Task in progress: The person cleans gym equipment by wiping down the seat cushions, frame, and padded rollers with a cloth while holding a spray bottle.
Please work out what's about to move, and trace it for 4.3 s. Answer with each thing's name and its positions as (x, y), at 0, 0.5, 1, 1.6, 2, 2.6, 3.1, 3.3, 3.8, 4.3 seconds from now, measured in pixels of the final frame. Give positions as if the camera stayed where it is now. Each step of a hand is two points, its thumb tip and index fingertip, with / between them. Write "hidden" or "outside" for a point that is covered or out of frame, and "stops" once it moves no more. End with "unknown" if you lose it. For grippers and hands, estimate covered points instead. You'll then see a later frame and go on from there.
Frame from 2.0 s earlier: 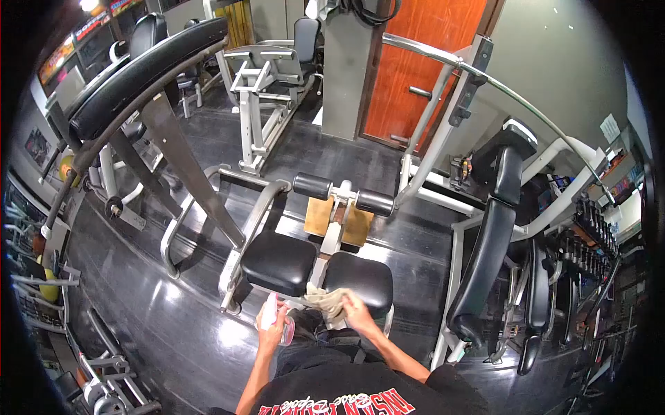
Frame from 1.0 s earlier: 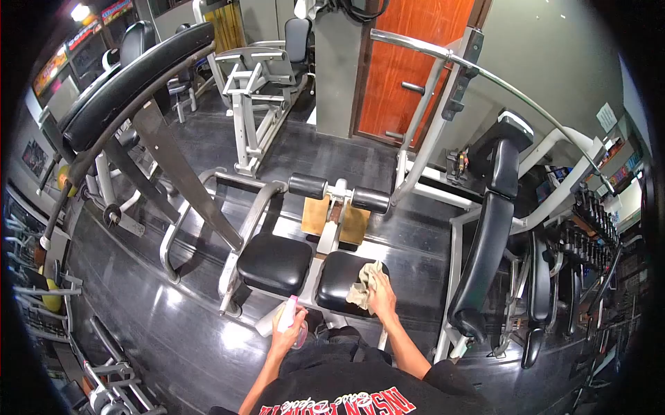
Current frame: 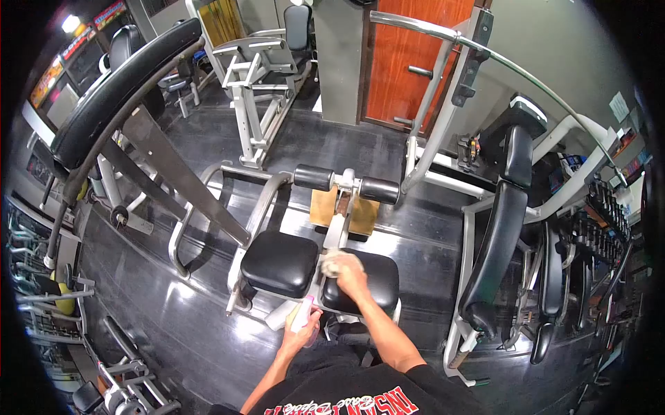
spray bottle with pink and white trigger: (306, 320) (308, 313) (300, 316) (296, 321) (297, 321) (288, 332) (257, 345) (252, 348) (253, 352) (257, 351)
beige cleaning cloth: (334, 264) (328, 260) (342, 248) (381, 257) (406, 280) (393, 309) (326, 304) (346, 325) (341, 269) (382, 274)
left hand: (319, 313)/(317, 309) (323, 306)/(321, 303) (316, 307)/(315, 306) (311, 314)/(309, 314) (310, 319)/(309, 316) (302, 329)/(302, 325) (271, 343)/(271, 339) (266, 346)/(266, 341) (265, 349)/(268, 346) (270, 348)/(270, 345)
right hand: (341, 272)/(333, 262) (325, 269)/(320, 262) (343, 248)/(346, 247) (374, 252)/(377, 259) (404, 273)/(401, 275) (373, 318)/(390, 308) (313, 314)/(324, 303) (356, 327)/(359, 319) (329, 277)/(329, 268) (387, 291)/(384, 281)

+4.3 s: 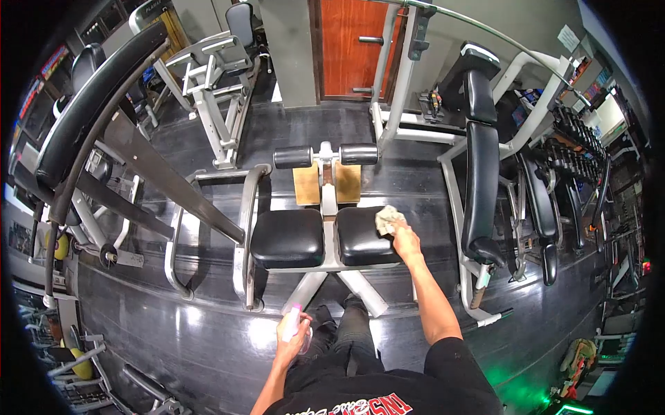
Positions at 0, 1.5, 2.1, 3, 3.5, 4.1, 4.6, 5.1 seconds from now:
spray bottle with pink and white trigger: (295, 329) (289, 332) (301, 324) (295, 325) (292, 313) (294, 320) (287, 327) (289, 332)
beige cleaning cloth: (389, 220) (292, 290) (421, 262) (340, 220) (325, 185) (325, 208) (327, 260) (360, 292)
left hand: (307, 320)/(306, 317) (302, 323)/(299, 318) (316, 318)/(314, 314) (307, 317)/(305, 314) (302, 302)/(299, 299) (304, 310)/(302, 307) (298, 316)/(296, 313) (304, 329)/(303, 322)
right hand: (399, 235)/(392, 227) (300, 282)/(291, 283) (430, 262)/(424, 256) (348, 219)/(349, 213) (331, 201)/(335, 200) (331, 241)/(331, 238) (329, 268)/(333, 263) (378, 287)/(370, 286)

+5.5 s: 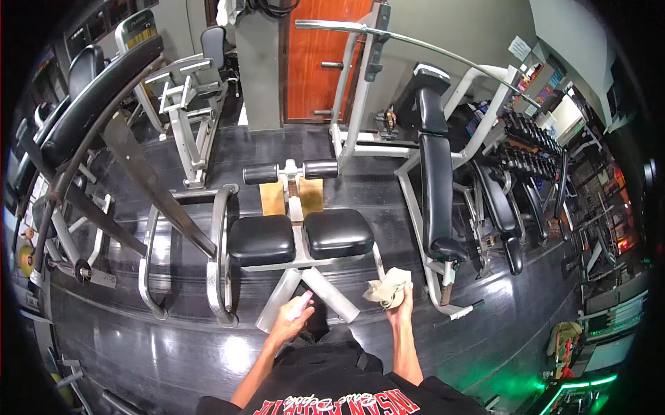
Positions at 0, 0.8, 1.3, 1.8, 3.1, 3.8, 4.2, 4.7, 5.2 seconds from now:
spray bottle with pink and white trigger: (297, 310) (360, 304) (380, 308) (387, 303) (399, 305) (387, 299) (385, 299) (405, 298) (410, 305)
beige cleaning cloth: (388, 288) (430, 282) (442, 275) (439, 272) (419, 296) (436, 281) (433, 280) (424, 294) (432, 260)
left hand: (312, 309)/(311, 302) (375, 299)/(368, 298) (386, 300)/(380, 302) (394, 294)/(389, 294) (409, 301)/(407, 297) (394, 293)/(386, 295) (391, 292)/(384, 294) (418, 294)/(414, 290) (425, 293)/(424, 290)
right hand: (409, 284)/(396, 275) (448, 273)/(436, 268) (456, 266)/(447, 261) (451, 262)/(440, 260) (408, 289)/(404, 291) (438, 267)/(432, 267) (434, 267)/(428, 267) (416, 288)/(410, 286) (426, 285)/(426, 277)

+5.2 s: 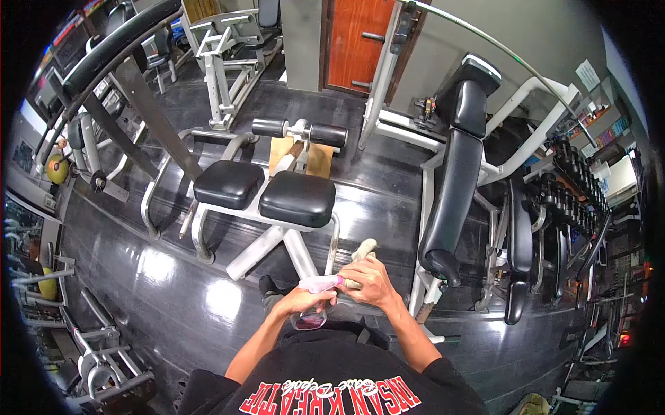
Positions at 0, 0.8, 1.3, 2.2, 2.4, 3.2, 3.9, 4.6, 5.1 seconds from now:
spray bottle with pink and white trigger: (313, 299) (310, 285) (308, 283) (314, 299) (316, 302) (316, 285) (306, 291) (300, 294) (285, 283)
beige cleaning cloth: (361, 259) (379, 287) (377, 289) (348, 304) (350, 306) (361, 296) (360, 285) (346, 220) (331, 277)
left hand: (335, 294)/(341, 291) (318, 283)/(315, 281) (318, 280)/(315, 279) (330, 300)/(330, 295) (327, 304)/(325, 299) (316, 290)/(315, 273) (318, 282)/(318, 268) (314, 281)/(315, 269) (283, 263)/(293, 255)
right hand: (341, 286)/(343, 276) (384, 276)/(388, 268) (383, 277)/(386, 271) (335, 291)/(332, 289) (336, 293)/(333, 295) (361, 274)/(351, 275) (371, 265)/(361, 263) (346, 221)/(349, 214) (328, 289)/(319, 275)

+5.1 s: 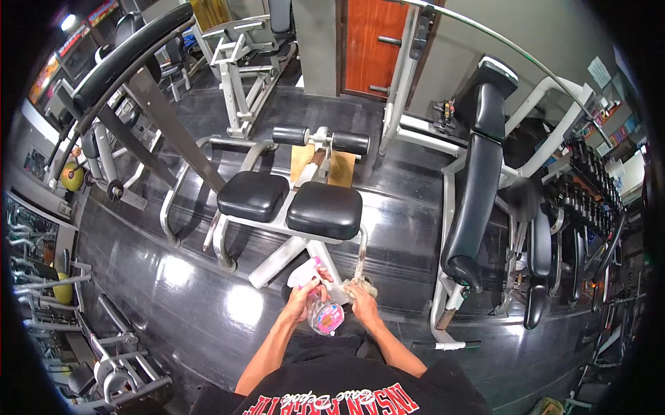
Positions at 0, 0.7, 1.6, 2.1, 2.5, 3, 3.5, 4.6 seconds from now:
spray bottle with pink and white trigger: (318, 299) (316, 313) (316, 310) (311, 314) (310, 311) (308, 306) (252, 300) (178, 261)
beige cleaning cloth: (359, 288) (370, 230) (392, 249) (359, 249) (378, 256) (355, 287) (359, 266) (241, 233)
left hand: (316, 280)/(325, 271) (319, 298)/(320, 288) (317, 294)/(317, 285) (309, 302)/(308, 293) unknown
right hand: (356, 300)/(347, 286) (366, 234)/(376, 225) (393, 250)/(405, 248) (364, 266)/(357, 252) (385, 250)/(388, 245) (360, 300)/(357, 285) (355, 282)/(358, 267) (242, 238)/(243, 233)

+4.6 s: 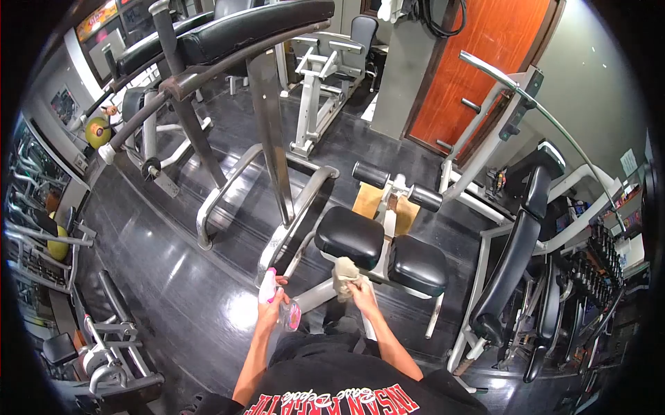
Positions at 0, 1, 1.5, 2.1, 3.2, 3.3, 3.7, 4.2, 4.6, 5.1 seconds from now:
spray bottle with pink and white trigger: (279, 301) (224, 272) (262, 279) (294, 295) (387, 318) (396, 319) (400, 321) (384, 328) (372, 344) (350, 376)
beige cleaning cloth: (345, 277) (297, 249) (293, 300) (360, 332) (434, 305) (435, 320) (433, 355) (432, 319) (418, 347) (418, 368)
left hand: (284, 289)/(277, 271) (233, 265)/(237, 257) (273, 279)/(283, 271) (305, 303)/(313, 293) (396, 324)/(403, 310) (406, 324)/(412, 311) (412, 326)/(417, 316) (396, 331)/(401, 321) (384, 348)/(389, 337) (363, 377)/(367, 362)
right hand: (347, 283)/(345, 277) (295, 262)/(294, 249) (297, 306)/(298, 302) (359, 337)/(363, 334) (423, 321)/(424, 310) (419, 336)/(420, 326) (443, 355)/(442, 355) (429, 332)/(433, 322) (422, 350)/(425, 345) (427, 375)/(426, 368)

